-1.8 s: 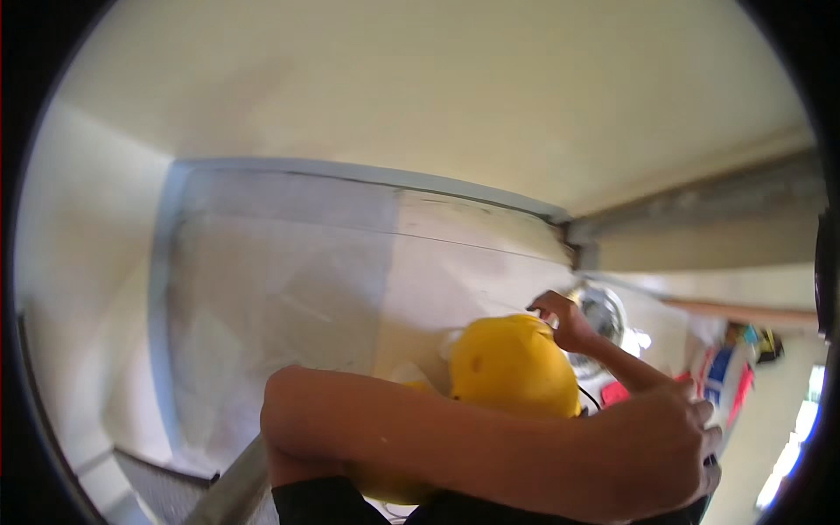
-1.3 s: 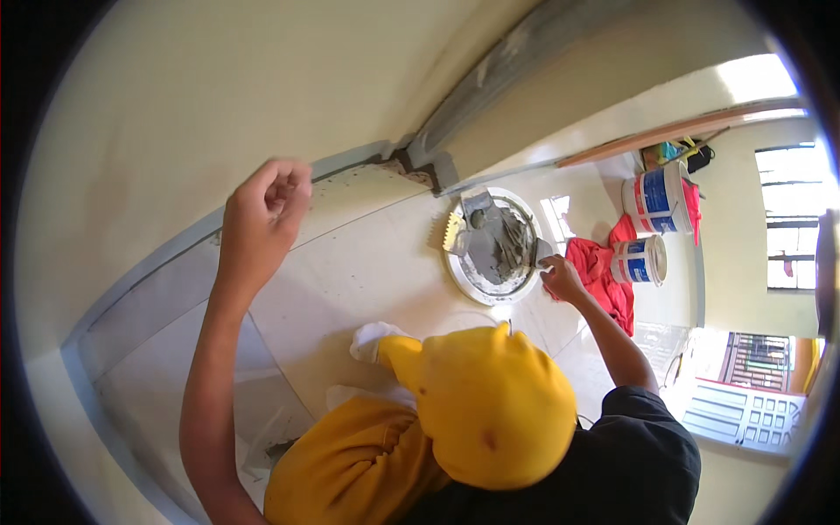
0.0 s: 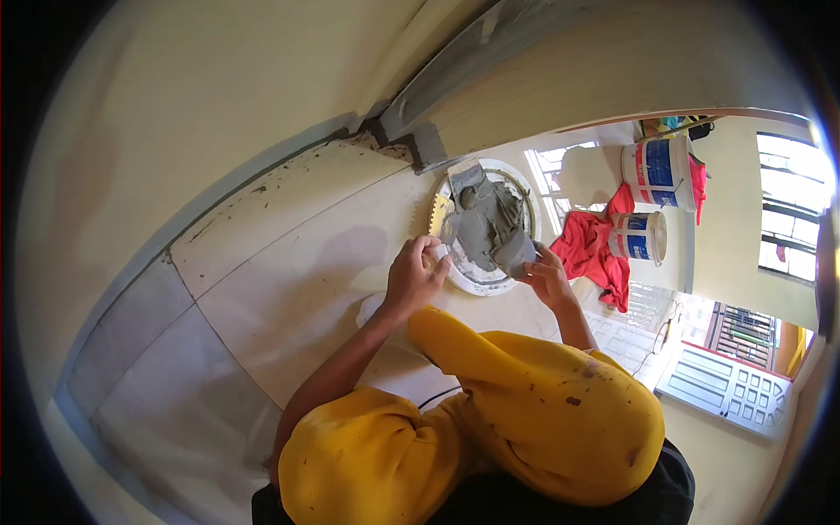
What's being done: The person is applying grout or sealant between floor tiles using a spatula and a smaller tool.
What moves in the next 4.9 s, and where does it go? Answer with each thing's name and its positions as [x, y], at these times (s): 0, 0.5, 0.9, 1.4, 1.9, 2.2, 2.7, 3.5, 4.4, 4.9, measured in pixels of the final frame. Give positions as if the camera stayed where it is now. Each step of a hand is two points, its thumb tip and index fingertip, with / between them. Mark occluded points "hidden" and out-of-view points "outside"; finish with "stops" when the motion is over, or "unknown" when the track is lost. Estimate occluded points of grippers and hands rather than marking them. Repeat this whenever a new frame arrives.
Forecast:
wide metal scraper with wooden grip: [466, 179] [466, 179] [466, 179] [467, 242] [471, 238] [460, 245] [464, 235] [403, 229] [136, 446] [97, 416]
yellow notched plastic spreader: [442, 218] [444, 215] [478, 291] [463, 292] [509, 297] [526, 260] [510, 240] [483, 195] [88, 399] [80, 382]
small grout-covered scraper with pale grip: [516, 253] [524, 265] [556, 263] [549, 265] [549, 265] [549, 265] [549, 265] hidden hidden hidden
round white bucket lid with grout: [484, 227] [482, 229] [512, 255] [503, 257] [503, 257] [503, 257] [503, 257] [503, 257] hidden hidden
left hand: [448, 257]/[436, 244] [442, 214]/[419, 194] [482, 288]/[459, 258] [457, 234]/[438, 214] [456, 236]/[448, 240] [441, 251]/[439, 249] [449, 239]/[459, 231] [375, 245]/[377, 220] [145, 455]/[139, 439] [109, 432]/[102, 423]
right hand: [529, 263]/[523, 238] [531, 269]/[535, 253] [564, 258]/[567, 241] [475, 300]/[465, 313] [520, 288]/[518, 288] [530, 257]/[530, 251] [507, 253]/[511, 251] [480, 200]/[475, 194] [98, 422]/[84, 434] [77, 385]/[73, 429]

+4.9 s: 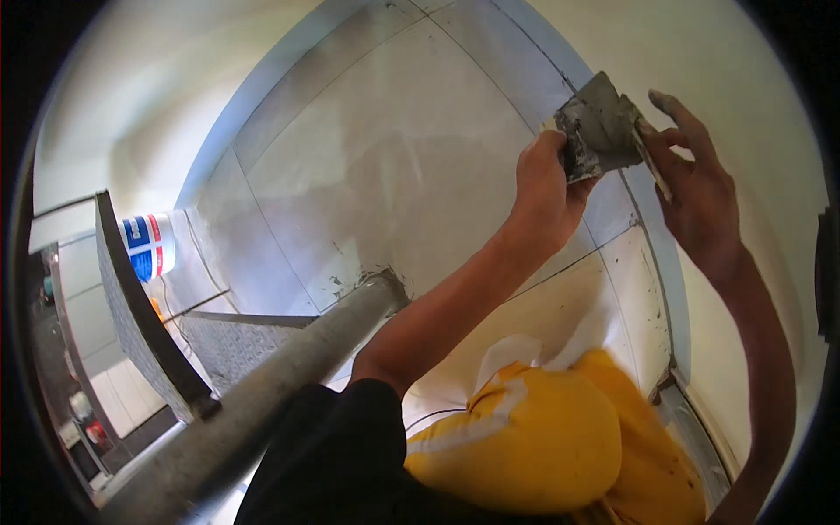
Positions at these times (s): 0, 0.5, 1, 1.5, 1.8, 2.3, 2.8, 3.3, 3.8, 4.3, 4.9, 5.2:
wide metal scraper with wooden grip: [593, 129] [438, 28] [364, 50] [337, 96] [354, 121] [347, 133] [349, 131] [348, 128] [356, 113] [363, 92] [334, 127] [329, 135]
yellow notched plastic spreader: [646, 148] [609, 48] [435, 26] [402, 19] [381, 22] [396, 22] [413, 16] [429, 3] outside [405, 69] [393, 12] [324, 66]
left hand: [563, 126]/[576, 124] [404, 42]/[422, 39] [341, 54]/[358, 53] [318, 106]/[329, 96] [335, 131]/[345, 122] [328, 142]/[339, 133] [331, 143]/[340, 132] [330, 137]/[339, 128] [337, 122]/[345, 112] [353, 105]/[362, 102] [320, 140]/[325, 129] [316, 151]/[323, 139]
right hand: [663, 165]/[639, 117] [624, 59]/[599, 25] [451, 13]/[415, 1] [421, 13]/[397, 9] [392, 19]/[376, 14] [408, 19]/[399, 19] [421, 9]/[415, 10] outside outside [422, 54]/[389, 56] [404, 10]/[385, 5] [337, 60]/[323, 58]

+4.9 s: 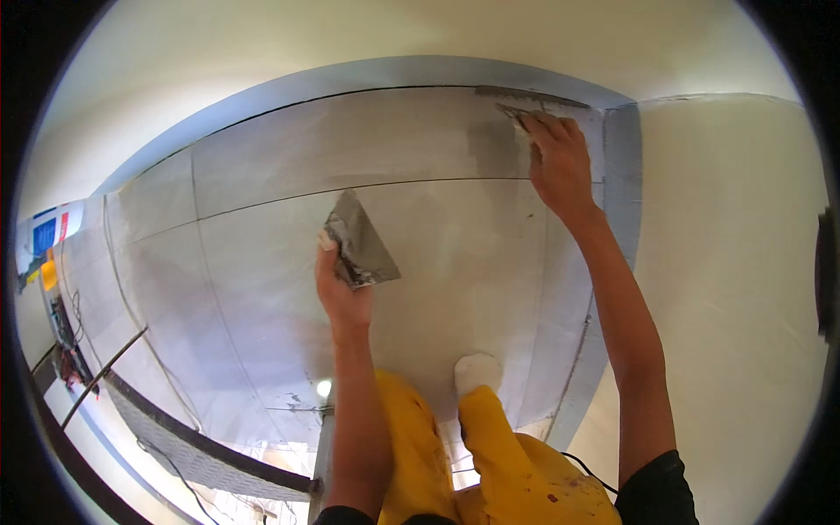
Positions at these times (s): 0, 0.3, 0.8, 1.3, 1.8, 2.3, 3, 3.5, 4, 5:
wide metal scraper with wooden grip: [358, 244] [347, 245] [348, 242] [357, 251] [373, 236] [360, 240] [363, 240] [359, 239] [337, 240] [284, 264]
yellow notched plastic spreader: [518, 118] [381, 111] [214, 152] [198, 157] [208, 177] [260, 145] [221, 151] [254, 136] [336, 201] [230, 162]
left hand: [328, 241]/[337, 217] [313, 245]/[326, 224] [320, 246]/[330, 223] [330, 244]/[336, 222] [341, 238]/[350, 220] [336, 241]/[344, 225] [334, 241]/[342, 221] [331, 241]/[340, 222] [314, 242]/[316, 227] [265, 277]/[265, 259]
right hand: [538, 143]/[527, 114] [409, 126]/[394, 106] [243, 149]/[243, 143] [219, 164]/[216, 162] [233, 180]/[218, 175] [289, 151]/[267, 136] [240, 159]/[238, 155] [276, 143]/[273, 140] [357, 169]/[333, 171] [247, 164]/[250, 161]

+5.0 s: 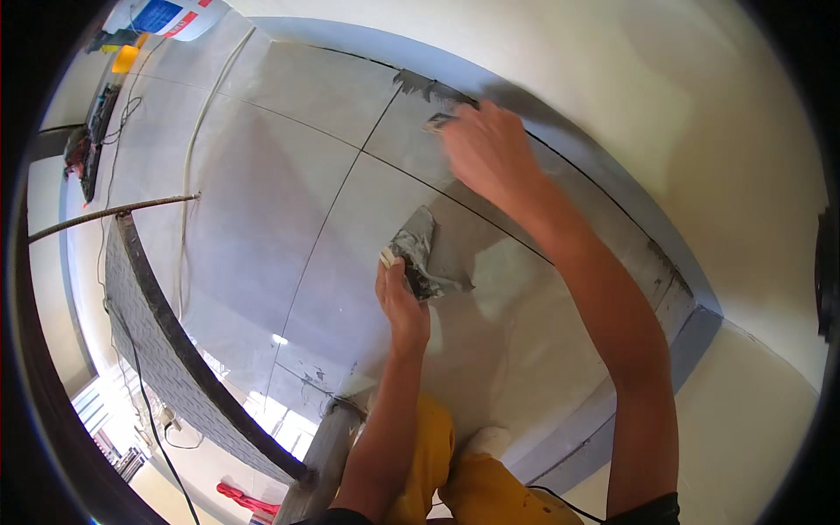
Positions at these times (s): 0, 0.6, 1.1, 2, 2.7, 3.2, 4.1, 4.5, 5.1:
wide metal scraper with wooden grip: [423, 257] [432, 256] [443, 252] [433, 254] [453, 254] [430, 253] [431, 251] [434, 250] [440, 251]
yellow notched plastic spreader: [445, 122] [472, 118] [509, 191] [527, 142] [499, 267] [569, 175] [571, 180] [566, 174] [596, 202]
left hand: [396, 255]/[404, 236] [404, 254]/[410, 236] [415, 250]/[423, 239] [405, 251]/[410, 235] [432, 249]/[438, 247] [404, 250]/[411, 237] [407, 251]/[413, 239] [407, 249]/[416, 239] [413, 251]/[424, 240]
right hand: [462, 140]/[464, 139] [494, 138]/[492, 134] [541, 200]/[525, 183] [542, 169]/[540, 154] [531, 275]/[509, 265] [581, 198]/[575, 179] [579, 198]/[589, 189] [577, 197]/[580, 192] [603, 220]/[609, 207]

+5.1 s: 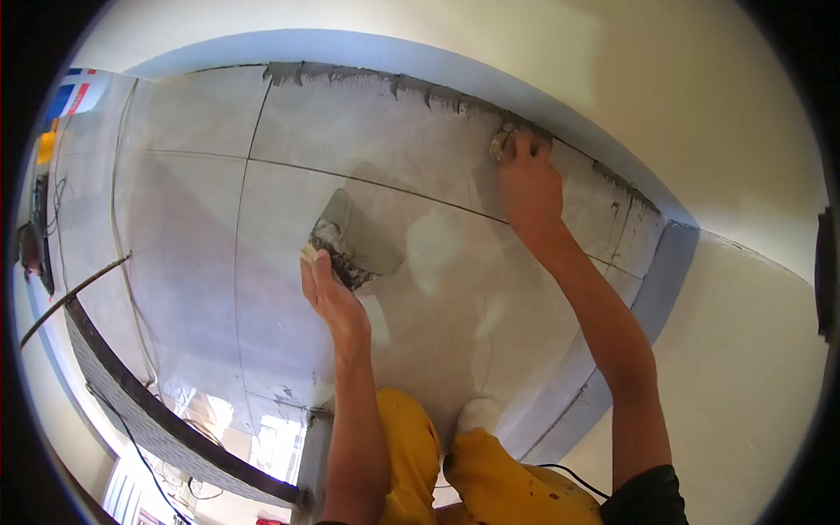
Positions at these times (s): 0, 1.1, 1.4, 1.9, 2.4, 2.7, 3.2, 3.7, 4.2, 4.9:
wide metal scraper with wooden grip: [348, 243] [395, 251] [371, 245] [374, 244] [407, 216] [426, 219] [482, 254] [425, 262] [374, 249] [368, 255]
yellow notched plastic spreader: [507, 142] [509, 247] [549, 157] [571, 177] [528, 250] [481, 262] [517, 270] [510, 265] [572, 186] [342, 138]
left hand: [320, 251]/[329, 237] [361, 249]/[365, 245] [339, 248]/[349, 239] [342, 248]/[351, 233] [390, 241]/[388, 226] [409, 252]/[404, 240] [433, 271]/[447, 254] [395, 260]/[409, 243] [342, 255]/[349, 231] [336, 261]/[338, 250]
right hand: [519, 160]/[522, 144] [541, 254]/[520, 239] [563, 178]/[558, 157] [574, 197]/[572, 175] [535, 261]/[528, 251] [489, 276]/[482, 256] [523, 283]/[516, 278] [522, 291]/[510, 266] [583, 213]/[574, 184] [372, 136]/[364, 125]

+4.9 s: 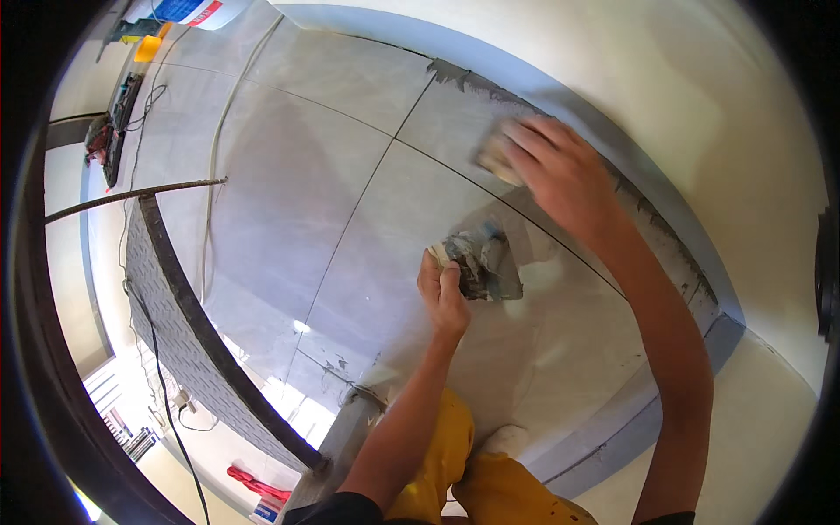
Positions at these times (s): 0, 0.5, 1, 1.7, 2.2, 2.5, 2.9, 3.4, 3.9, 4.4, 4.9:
wide metal scraper with wooden grip: [480, 264] [475, 262] [461, 256] [499, 264] [571, 345] [563, 325] [532, 296] [520, 290] [557, 321] [564, 354] [537, 305]
yellow notched plastic spreader: [501, 154] [433, 88] [564, 164] [694, 293] [604, 393] [695, 346] [707, 300] [651, 280] [597, 376] [630, 395] [630, 395]
left hand: [450, 259]/[454, 249] [448, 260]/[453, 255] [432, 256]/[436, 242] [470, 254]/[482, 240] [557, 325]/[565, 324] [549, 305]/[564, 297] [516, 278]/[530, 264] [505, 277]/[517, 267] [544, 299]/[558, 291] [562, 325]/[571, 326] [529, 289]/[541, 281]
right hand: [529, 162]/[524, 150] [457, 102]/[458, 100] [580, 182]/[574, 165] [698, 309]/[694, 292] [603, 398]/[617, 377] [681, 348]/[688, 338] [692, 300]/[699, 298] [633, 290]/[634, 269] [591, 386]/[600, 374] [613, 379]/[623, 355] [652, 313]/[664, 300]

